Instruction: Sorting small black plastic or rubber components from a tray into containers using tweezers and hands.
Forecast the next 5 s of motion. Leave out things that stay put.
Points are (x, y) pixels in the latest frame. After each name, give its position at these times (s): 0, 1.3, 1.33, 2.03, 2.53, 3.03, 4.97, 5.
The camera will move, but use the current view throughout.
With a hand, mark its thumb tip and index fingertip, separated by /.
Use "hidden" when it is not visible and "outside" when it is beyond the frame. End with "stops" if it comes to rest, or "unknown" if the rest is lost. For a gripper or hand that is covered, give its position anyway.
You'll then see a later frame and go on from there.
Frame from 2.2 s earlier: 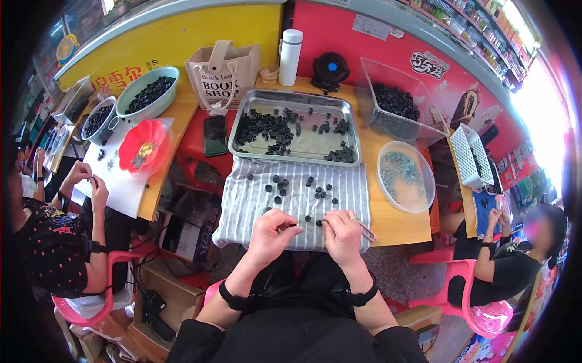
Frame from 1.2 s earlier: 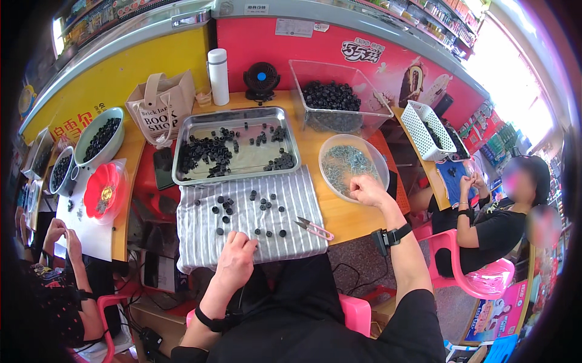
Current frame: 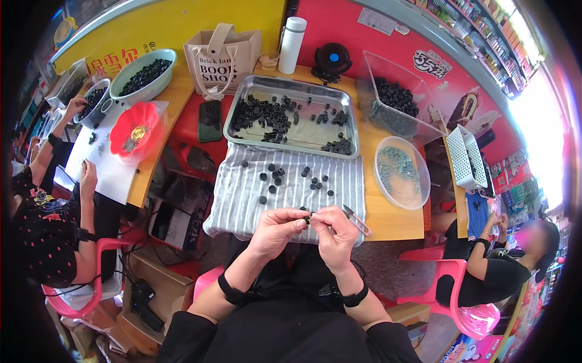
black round cap: (263, 200) (263, 200) (263, 200) (283, 205) (309, 224) (309, 226) (309, 234) (309, 233)
small black plastic insert: (307, 220) (310, 224) (310, 223) (317, 224) (316, 228) hidden hidden hidden
left hand: (301, 224)/(305, 213) (303, 224)/(310, 206) (302, 224)/(309, 206) (276, 205)/(284, 198) (299, 219)/(310, 215) (299, 221)/(307, 216) (302, 233)/(312, 227) (302, 233)/(312, 228)
right hand: (314, 220)/(315, 217) (310, 227)/(310, 219) (310, 226)/(310, 219) (317, 228)/(320, 221) (313, 231)/(320, 225) (311, 231)/(316, 225) (302, 240)/(315, 234) (302, 240)/(315, 234)

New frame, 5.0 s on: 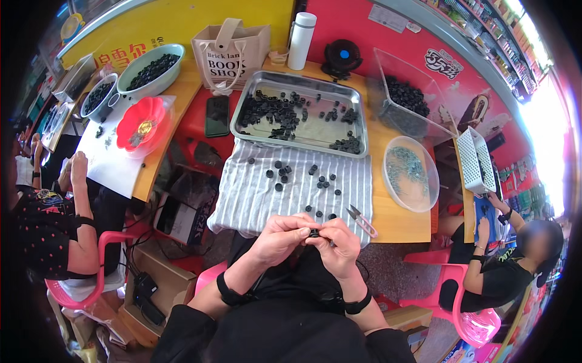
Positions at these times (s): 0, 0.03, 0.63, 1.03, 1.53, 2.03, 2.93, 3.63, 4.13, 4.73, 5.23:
black round cap: (278, 187) (278, 187) (278, 187) (278, 187) hidden hidden (293, 206) (292, 204) (294, 205) (294, 205) hidden
left hand: (306, 233)/(317, 227) (306, 232)/(317, 227) (305, 223)/(315, 218) (293, 219)/(300, 214) (280, 194)/(277, 184) (283, 202)/(286, 194) (291, 211)/(290, 203) (293, 210)/(292, 202) (296, 211)/(295, 202) (297, 211)/(295, 202) (304, 221)/(303, 200)
right hand: (306, 239)/(320, 234) (306, 240)/(320, 234) (310, 229)/(318, 219) (395, 140)/(398, 133) (341, 210)/(341, 204) (321, 220)/(324, 211) (411, 194)/(409, 187) (353, 213)/(354, 211) (328, 219)/(325, 217) stops

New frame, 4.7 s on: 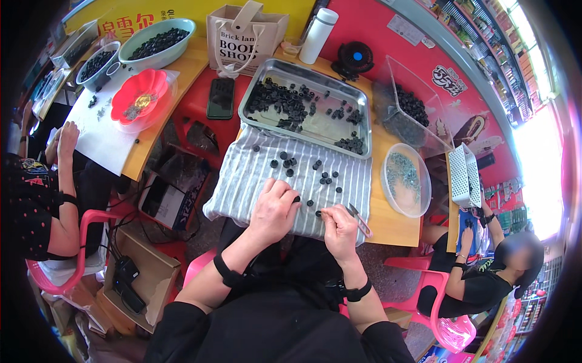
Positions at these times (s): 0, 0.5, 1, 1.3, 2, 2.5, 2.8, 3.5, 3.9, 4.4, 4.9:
black round cap: (296, 199) hidden hidden hidden hidden (296, 202) (302, 206) (317, 216) (319, 219) stops
small black plastic insert: (318, 213) (317, 213) (320, 213) (334, 213) (331, 217) (328, 219) (326, 219) (326, 223) hidden hidden hidden
left hand: (297, 205)/(297, 196) (303, 216)/(305, 195) (311, 223)/(321, 200) (316, 214)/(329, 201) (304, 213)/(307, 197) (290, 207)/(296, 193) (290, 223)/(302, 211) (303, 210)/(313, 206) (305, 214)/(313, 210) (307, 215)/(314, 212) (308, 219)/(318, 214)
right hand: (325, 213)/(324, 212) (325, 215)/(322, 212) (324, 216)/(325, 205) (334, 223)/(336, 215) (323, 220)/(331, 216) (322, 223)/(328, 219) (320, 224)/(325, 219) (319, 227)/(326, 222) (318, 225)/(324, 220) (316, 226)/(326, 226) (316, 229)/(326, 227)

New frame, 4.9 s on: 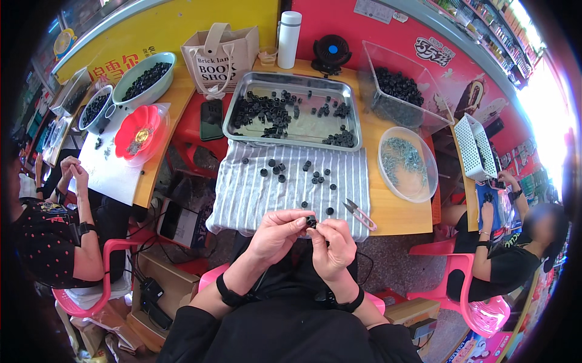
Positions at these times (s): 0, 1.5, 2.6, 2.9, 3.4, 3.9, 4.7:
black round cap: (311, 222) (309, 225) (315, 225) (346, 197) hidden hidden hidden
small black plastic insert: (304, 204) (304, 204) (304, 204) (304, 204) (304, 204) (305, 218) (307, 211)
left hand: (301, 221)/(310, 214) (301, 227)/(305, 221) (307, 222)/(311, 221) (297, 217)/(305, 205) (281, 205)/(286, 201) (297, 213)/(305, 206) (302, 211)/(306, 203)
right hand: (310, 229)/(318, 226) (308, 231)/(315, 228) (309, 227)/(319, 219) (346, 202)/(349, 197) (315, 206)/(314, 196) (307, 224)/(306, 212) (411, 170)/(409, 164)

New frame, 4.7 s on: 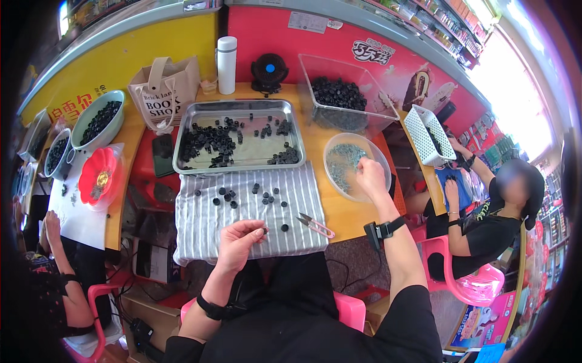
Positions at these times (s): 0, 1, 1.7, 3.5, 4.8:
small black plastic insert: (265, 231) (266, 229) (270, 231) (294, 228) (274, 238)
black round cap: (234, 204) (234, 204) (234, 204) hidden (268, 233)
left hand: (260, 231)/(262, 223) (260, 230)/(263, 222) (263, 230)/(269, 223) (239, 214)/(238, 207) (259, 233)/(268, 224)
right hand: (362, 172)/(360, 166) (355, 182)/(351, 175) (276, 231)/(275, 229) (295, 232)/(295, 224) (274, 240)/(277, 235)

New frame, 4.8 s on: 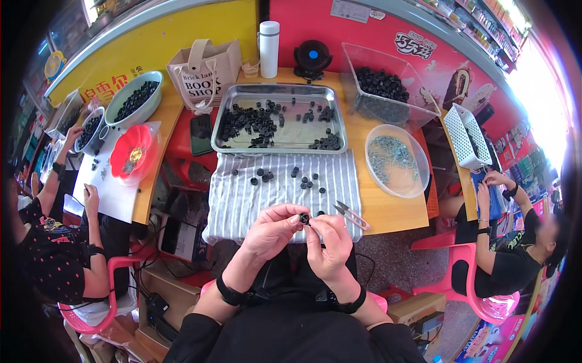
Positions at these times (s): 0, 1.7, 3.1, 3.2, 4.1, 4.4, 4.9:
black round cap: (304, 218) (306, 231) (403, 74) (407, 65) hidden hidden hidden
black round cap: (266, 178) (266, 178) (266, 178) (266, 178) (266, 178) (271, 185) (279, 197)
small black plastic insert: (304, 186) (304, 186) (304, 186) (304, 186) (307, 192) (308, 195) (308, 211)
left hand: (293, 218)/(304, 209) (301, 228)/(307, 225) (288, 218)/(294, 211) (288, 213)/(293, 208) (270, 197)/(267, 189) (272, 185)/(272, 179) (283, 206)/(283, 204)
right hand: (309, 226)/(313, 221) (305, 237)/(313, 233) (387, 119)/(388, 104) (407, 81)/(412, 68) (309, 193)/(306, 191) (313, 198)/(311, 197) (315, 223)/(310, 217)

